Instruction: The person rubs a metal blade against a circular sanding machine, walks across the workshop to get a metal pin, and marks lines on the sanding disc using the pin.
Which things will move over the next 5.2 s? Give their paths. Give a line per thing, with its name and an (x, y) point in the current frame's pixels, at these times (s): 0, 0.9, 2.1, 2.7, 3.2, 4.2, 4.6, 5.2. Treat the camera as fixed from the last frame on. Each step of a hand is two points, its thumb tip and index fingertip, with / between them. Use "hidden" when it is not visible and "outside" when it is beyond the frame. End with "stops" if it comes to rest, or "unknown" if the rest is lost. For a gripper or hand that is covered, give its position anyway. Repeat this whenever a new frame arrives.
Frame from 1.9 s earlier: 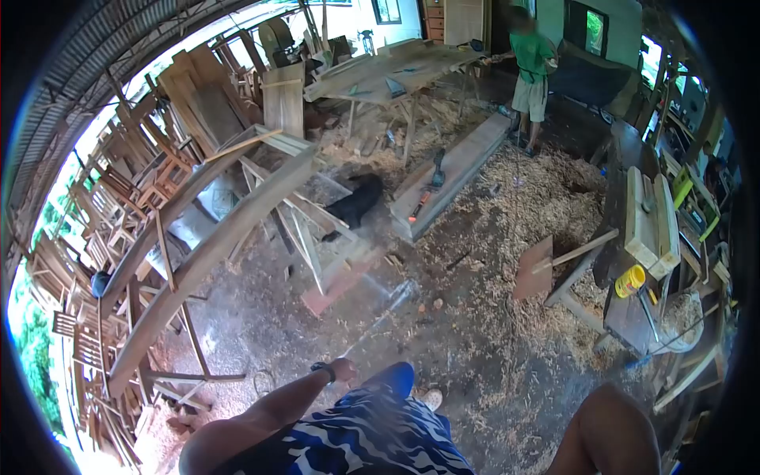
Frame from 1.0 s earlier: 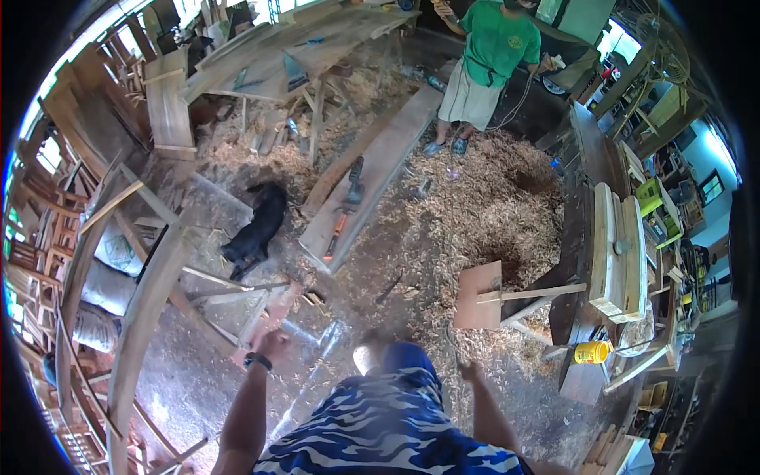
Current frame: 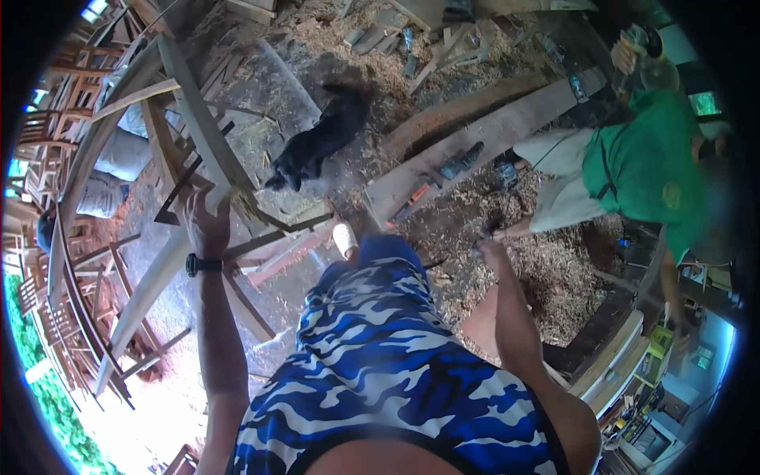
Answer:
thin metal pin: hidden hidden outside outside (278, 4) (253, 200) (222, 243) (259, 417)
left hand: (223, 196)/(210, 182) (227, 177)/(211, 182) (320, 64)/(313, 78) (363, 109)/(369, 126) (294, 127)/(297, 131) (262, 194)/(270, 191) (232, 255)/(241, 251) (305, 467)/(312, 461)
right hand: (479, 235)/(479, 236) (424, 54)/(432, 48) outside outside (243, 19)/(248, 26) (249, 187)/(252, 195) (215, 236)/(217, 242) (248, 414)/(251, 417)

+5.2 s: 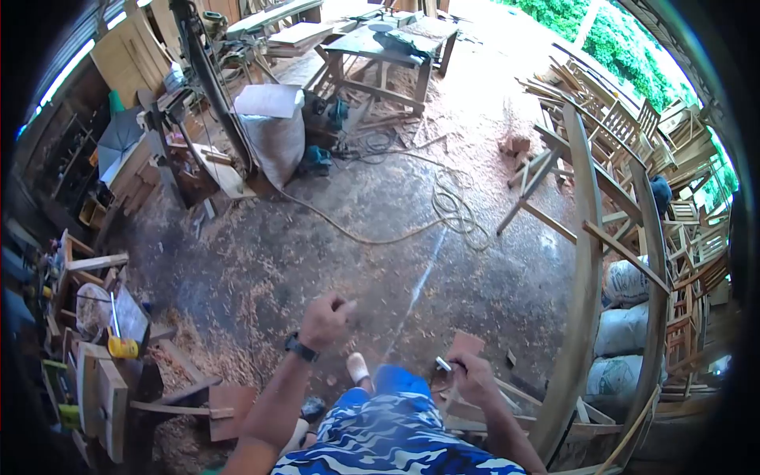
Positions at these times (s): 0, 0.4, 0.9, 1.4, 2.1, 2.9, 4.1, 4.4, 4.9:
thin metal pin: (444, 363) (429, 230) (406, 91) (417, 51) (401, 22) (375, 26) stops
left hand: (357, 303)/(351, 310) (334, 191)/(333, 192) (333, 109)/(329, 113) (367, 56)/(363, 54) (379, 43)/(367, 35) (384, 38)/(384, 36) stops
right hand: (458, 363)/(453, 357) (435, 231)/(432, 226) (409, 90)/(408, 89) (418, 50)/(418, 50) (404, 21)/(403, 21) (376, 26)/(377, 27) stops

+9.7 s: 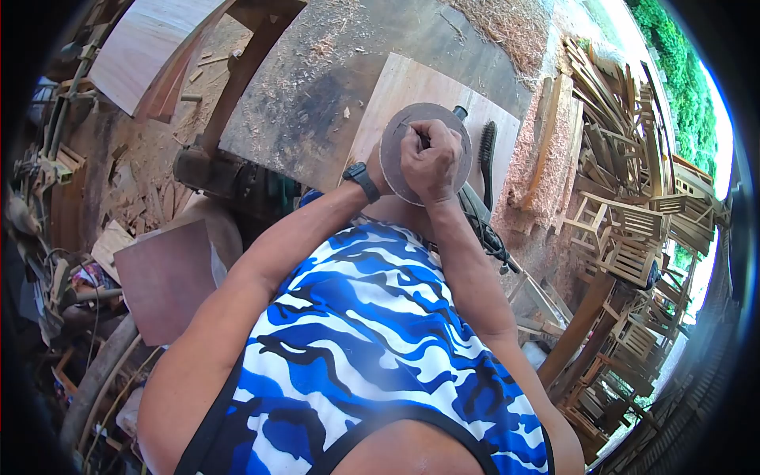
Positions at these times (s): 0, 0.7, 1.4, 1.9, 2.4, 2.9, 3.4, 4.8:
thin metal pin: (407, 125) (405, 128) (401, 132) (398, 137) (400, 134) (406, 130) (408, 124) (459, 91)
right hand: (411, 130)/(413, 129) (410, 131)/(411, 128) (410, 135)/(410, 133) (406, 140)/(405, 138) (407, 137)/(407, 137) (410, 135)/(410, 132) (412, 127)/(413, 126) (462, 92)/(457, 94)

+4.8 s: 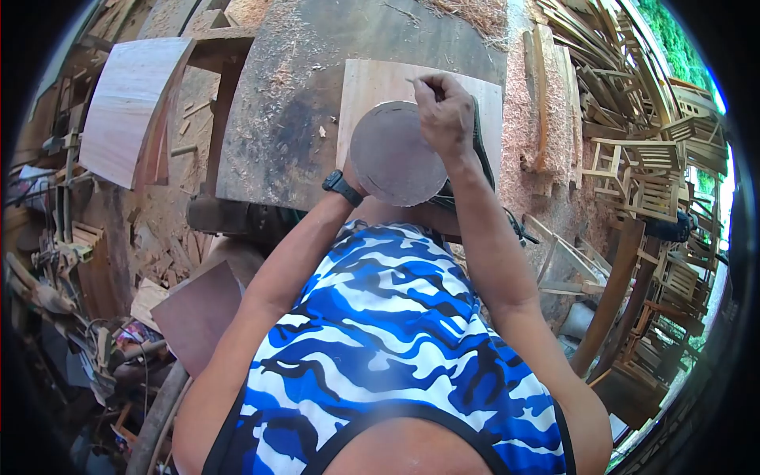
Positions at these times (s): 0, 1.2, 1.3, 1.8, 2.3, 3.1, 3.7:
thin metal pin: (412, 81) (406, 106) (407, 111) (404, 106) (405, 111) (398, 111) (386, 113)
right hand: (414, 81)/(413, 84) (405, 111)/(408, 108) (409, 113)/(411, 112) (405, 111)/(407, 108) (403, 114)/(407, 113) (398, 115)/(401, 113) (390, 117)/(392, 115)

